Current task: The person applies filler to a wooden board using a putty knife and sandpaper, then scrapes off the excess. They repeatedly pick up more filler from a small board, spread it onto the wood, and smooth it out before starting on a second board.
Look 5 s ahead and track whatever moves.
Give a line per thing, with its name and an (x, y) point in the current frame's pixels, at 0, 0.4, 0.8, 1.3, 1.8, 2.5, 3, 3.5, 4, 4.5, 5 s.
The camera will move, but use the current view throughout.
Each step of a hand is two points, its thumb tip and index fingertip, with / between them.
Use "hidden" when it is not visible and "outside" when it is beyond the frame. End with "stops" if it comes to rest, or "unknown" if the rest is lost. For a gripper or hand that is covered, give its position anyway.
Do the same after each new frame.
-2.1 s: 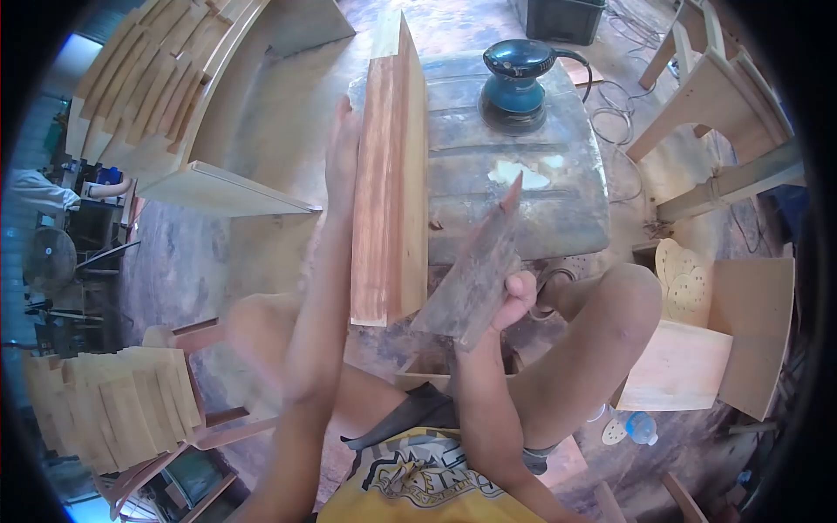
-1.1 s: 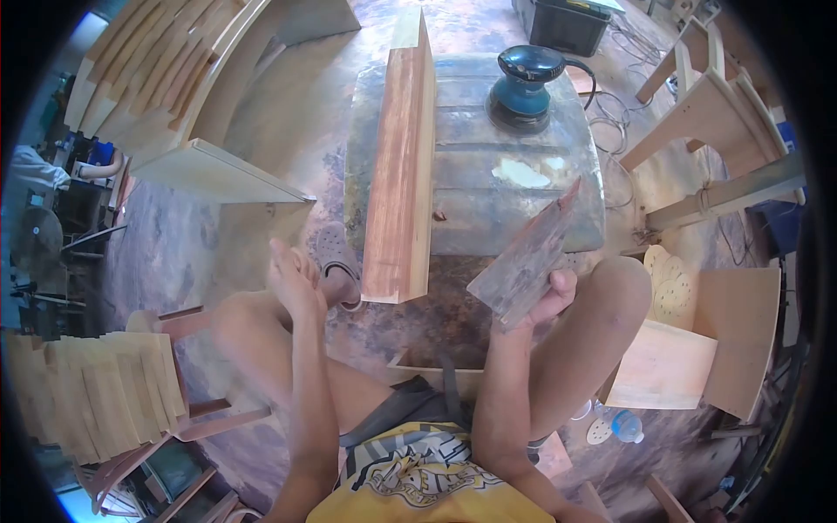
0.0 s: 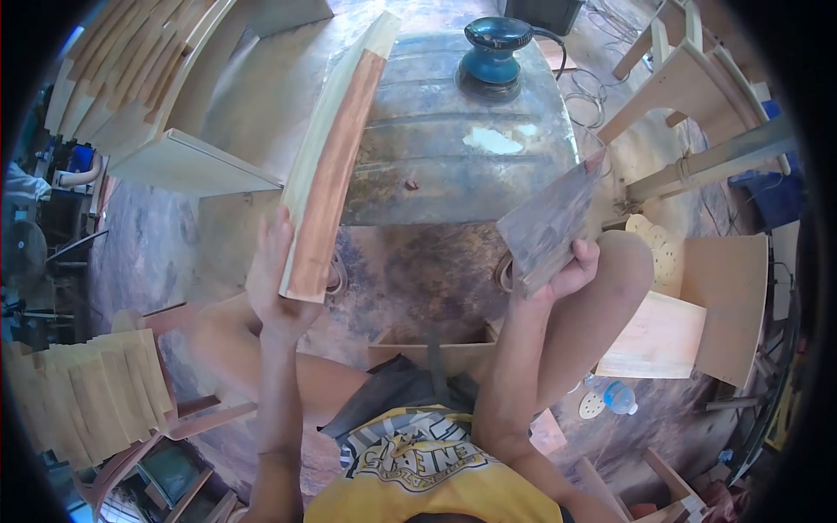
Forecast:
pale wooden board: (332, 157) (290, 134) (274, 160) (183, 162) (191, 176) (158, 184) (101, 259) (190, 208) (384, 158) (395, 155) (390, 164)
wide metal putty knife: (547, 229) (443, 249) (435, 230) (392, 196) (463, 217) (377, 194) (295, 191) (561, 109) (618, 122) (548, 122) (457, 135)
left hand: (315, 256)/(282, 215) (296, 211)/(264, 194) (280, 218)/(242, 211) (150, 261)/(123, 252) (168, 268)/(137, 259) (123, 271)/(102, 269) (101, 338)/(83, 342) (193, 274)/(150, 263) (415, 277)/(431, 257) (400, 256)/(399, 226) (397, 271)/(408, 260)
right hand: (585, 246)/(574, 187) (471, 233)/(476, 210) (457, 201)/(462, 192) (418, 169)/(422, 164) (491, 181)/(492, 168) (386, 160)/(389, 157) (295, 151)/(297, 137) (580, 91)/(561, 63) (660, 133)/(648, 111) (576, 148)/(568, 100) (489, 142)/(445, 120)

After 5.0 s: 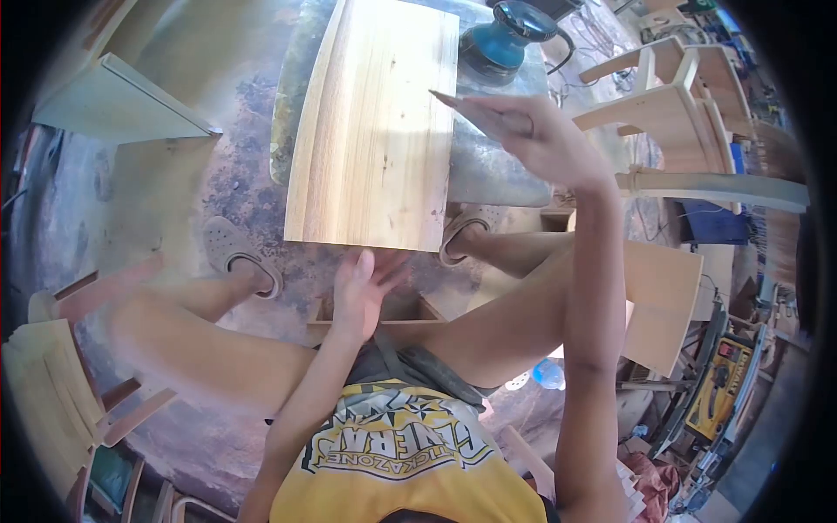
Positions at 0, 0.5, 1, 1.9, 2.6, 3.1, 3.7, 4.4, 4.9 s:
pale wooden board: (374, 124) (356, 134) (350, 143) (354, 141) (358, 142) (358, 149) stops
wide metal putty knife: (481, 115) (453, 69) (434, 92) (439, 79) (440, 83) (443, 81) (455, 138) (430, 104) (440, 107)
left hand: (367, 250)/(375, 236) (357, 258)/(363, 234) (358, 255)/(360, 233) stops
right hand: (514, 133)/(472, 95) (484, 80)/(447, 62) (477, 120)/(438, 95) (464, 106)/(423, 71) (486, 93)/(431, 85) (491, 89)/(432, 84) (475, 179)/(433, 134) (492, 114)/(414, 108) (493, 141)/(431, 113)

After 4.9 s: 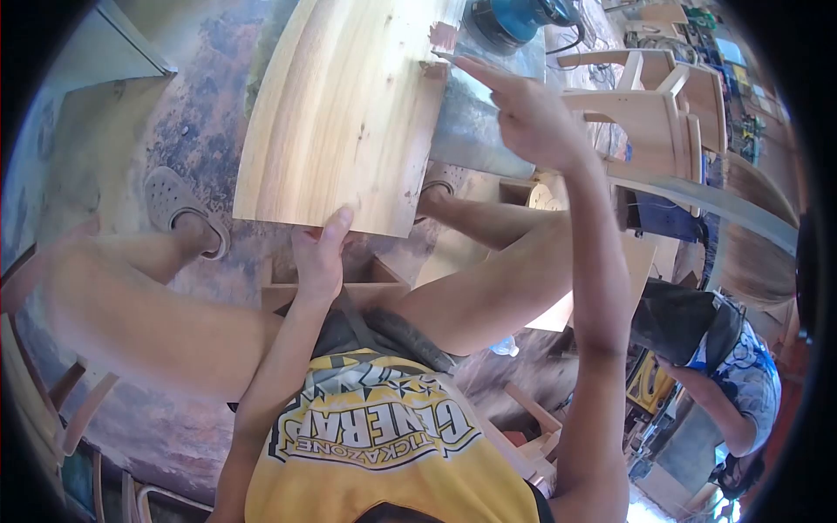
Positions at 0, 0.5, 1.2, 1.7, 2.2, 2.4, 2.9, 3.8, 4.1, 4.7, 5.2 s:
pale wooden board: (347, 94) (352, 92) (348, 90) (350, 87) (351, 91) (347, 80) (344, 96) (342, 107) (342, 104) (342, 114) (336, 121)
wide metal putty knife: (460, 64) (470, 60) (456, 83) (457, 85) (452, 163) (450, 160) (455, 210) (447, 204) (448, 235) (467, 217) (463, 228)
left hand: (343, 209)/(333, 185) (338, 208)/(333, 186) (344, 209)/(333, 185) (348, 203)/(342, 184) (347, 199)/(350, 178) (341, 183)/(344, 161) stops
right hand: (509, 111)/(450, 68) (521, 98)/(463, 54) (519, 107)/(440, 83) (511, 92)/(444, 80) (514, 158)/(442, 139) (486, 204)/(456, 146) (445, 252)/(420, 200) (440, 255)/(409, 214) (423, 281)/(417, 227) (465, 260)/(438, 206) (448, 272)/(422, 218)

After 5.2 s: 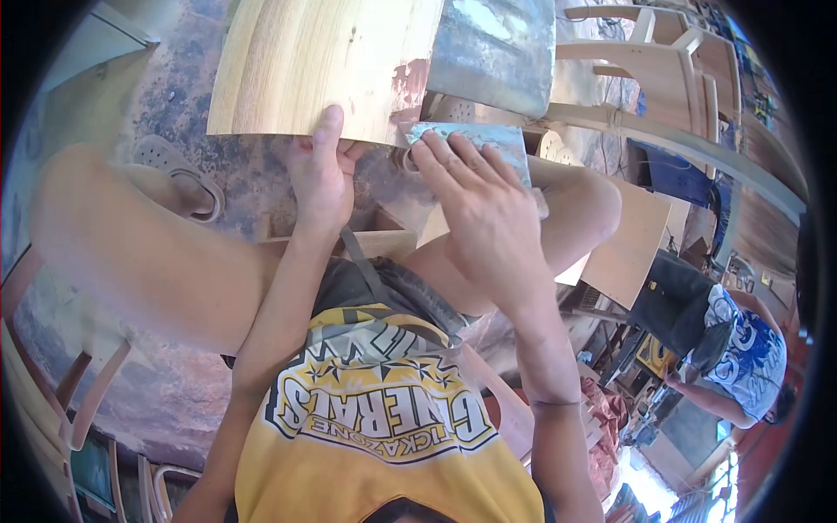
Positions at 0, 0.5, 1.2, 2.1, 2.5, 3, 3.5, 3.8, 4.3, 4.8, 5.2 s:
pale wooden board: (327, 46) (327, 48) (330, 33) (332, 44) (339, 38) (330, 41) (333, 34) (318, 32) (352, 0) outside outside
wide metal putty knife: (477, 152) (473, 164) (472, 82) (460, 152) (463, 170) (459, 118) (458, 116) (456, 115) (484, 54) (503, 13) (595, 91)
left hand: (334, 106)/(341, 86) (333, 109)/(340, 89) (334, 107)/(332, 85) (333, 105)/(349, 89) (343, 98)/(351, 83) (332, 104)/(345, 86) (333, 103)/(343, 87) (322, 129)/(326, 109) (329, 109)/(333, 89) (380, 182)/(383, 228) outside
right hand: (462, 204)/(430, 140) (455, 209)/(432, 153) (489, 142)/(479, 75) (430, 201)/(420, 148) (430, 214)/(422, 162) (428, 165)/(421, 104) (427, 157)/(422, 104) (422, 155)/(417, 100) (428, 65)/(449, 30) (504, 45)/outside (593, 136)/(602, 59)

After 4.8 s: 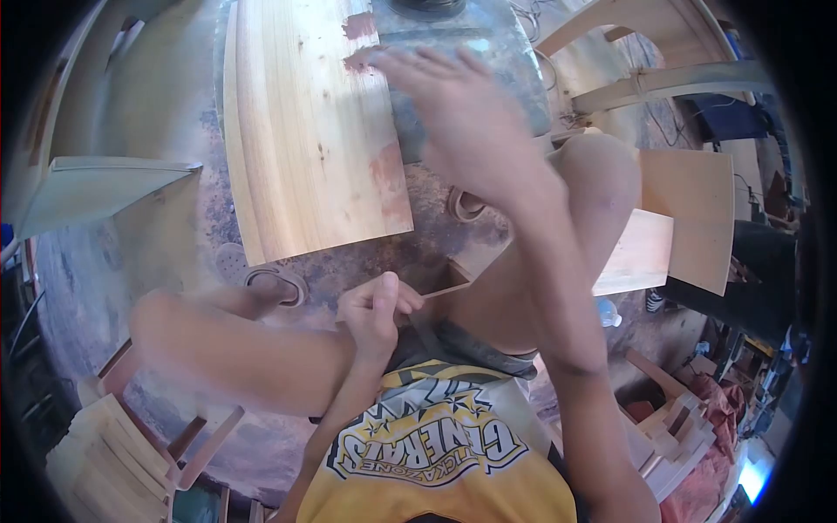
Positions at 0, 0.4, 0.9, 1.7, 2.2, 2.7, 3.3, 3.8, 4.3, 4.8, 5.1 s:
pale wooden board: (311, 111) (311, 111) (311, 111) (311, 111) (311, 111) (305, 101) (291, 125) (301, 125) (308, 153) (313, 177) (312, 174)
wide metal putty knife: (405, 75) (513, 112) (552, 106) (590, 119) (606, 117) (439, 147) (410, 131) (401, 127) (394, 144) (390, 168) (390, 144)
left hand: (384, 272)/(403, 306) (348, 30)/(346, 12) (405, 71)/(386, 46) (521, 151)/(492, 118) (468, 59)/(465, 74) (393, 235)/(396, 221) (336, 227)/(340, 203) (351, 221)/(349, 202) stops
right hand: (428, 104)/(395, 56) (550, 158)/(490, 74) (574, 151)/(546, 63) (604, 173)/(586, 103) (647, 152)/(625, 75) (462, 184)/(438, 119) (414, 176)/(377, 134) (439, 122)/(377, 90) (432, 139)/(362, 118) (436, 189)/(375, 150) (423, 160)/(370, 117)

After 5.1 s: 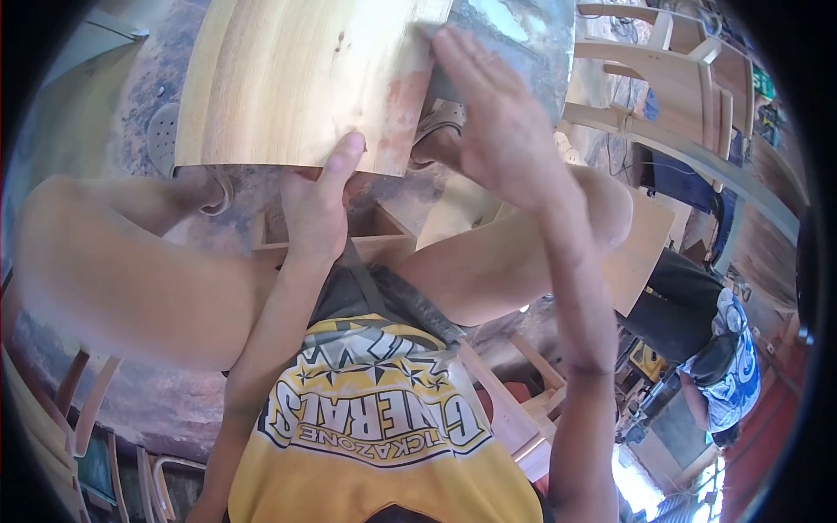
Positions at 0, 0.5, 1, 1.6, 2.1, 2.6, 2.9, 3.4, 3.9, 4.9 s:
pale wooden board: (311, 63) (320, 37) (317, 43) outside stops
wide metal putty knife: (447, 71) (476, 69) (475, 92) (497, 211) (664, 154) (673, 147) (670, 144) (632, 125) (553, 93) (352, 91)
left hand: (352, 134)/(342, 112) (354, 138)/(339, 113) (354, 135)/(330, 108) (353, 195)/(361, 179) (486, 81)/(491, 31) outside (576, 115)/(590, 99) (374, 259)/(401, 247) (415, 276)/(365, 273) (338, 207)/(306, 177)
right hand: (469, 105)/(449, 33) (501, 103)/(487, 14) (551, 112)/(454, 76) (565, 245)/(481, 192) (657, 209)/(689, 137) (672, 206)/(692, 129) (679, 206)/(689, 122) (669, 188)/(655, 101) (589, 178)/(552, 41) (443, 128)/(360, 68)

